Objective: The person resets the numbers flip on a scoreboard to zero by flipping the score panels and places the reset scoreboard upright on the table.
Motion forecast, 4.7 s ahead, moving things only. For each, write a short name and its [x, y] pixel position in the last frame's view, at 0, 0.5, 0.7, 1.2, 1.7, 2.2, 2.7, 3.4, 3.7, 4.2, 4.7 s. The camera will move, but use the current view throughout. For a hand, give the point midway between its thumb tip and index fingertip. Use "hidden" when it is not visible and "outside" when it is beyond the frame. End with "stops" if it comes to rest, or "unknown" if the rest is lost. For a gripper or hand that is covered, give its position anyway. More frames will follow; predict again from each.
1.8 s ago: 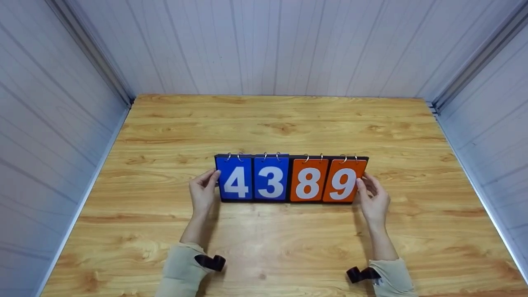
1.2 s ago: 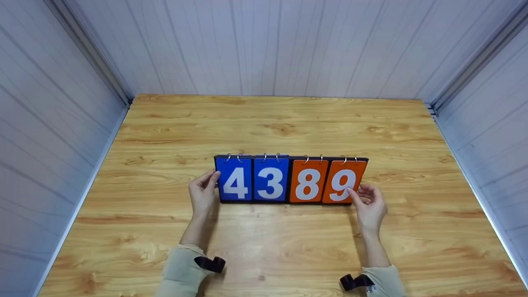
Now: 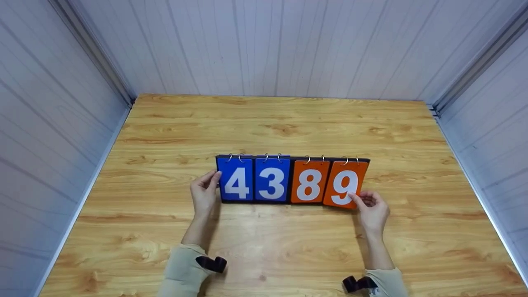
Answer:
orange number 9 card: [345, 185] [345, 187] [346, 188] [348, 190] [354, 192] [362, 177] [367, 136] [358, 128] [359, 129] [357, 127] [345, 140]
right hand: [352, 193] [355, 197] [357, 199] [359, 201] [370, 202] [384, 179] [377, 152] [366, 143] [368, 144] [369, 137] [358, 141]

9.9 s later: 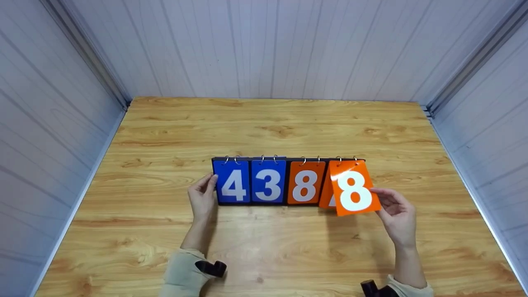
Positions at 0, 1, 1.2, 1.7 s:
orange number 8 card: [353, 188] [364, 144] [361, 135] [349, 130]
right hand: [370, 195] [378, 140] [374, 129] [359, 119]

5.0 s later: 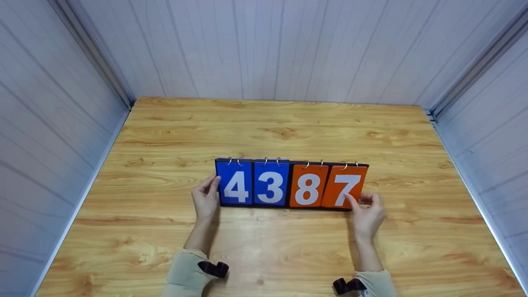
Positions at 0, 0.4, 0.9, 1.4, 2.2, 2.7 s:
orange number 7 card: [344, 188] [345, 190] [348, 193] [350, 196] [364, 154] [352, 133]
right hand: [350, 193] [352, 196] [354, 202] [366, 202] [376, 157] [364, 126]

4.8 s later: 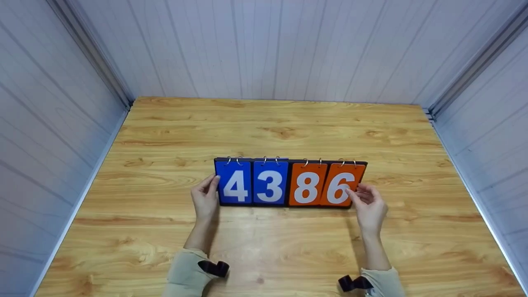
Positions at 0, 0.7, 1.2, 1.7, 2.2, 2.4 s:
orange number 6 card: [342, 185] [342, 188] [346, 194] [353, 184] [362, 145] [359, 135]
right hand: [350, 186] [352, 189] [361, 191] [366, 189] [373, 147] [370, 134]

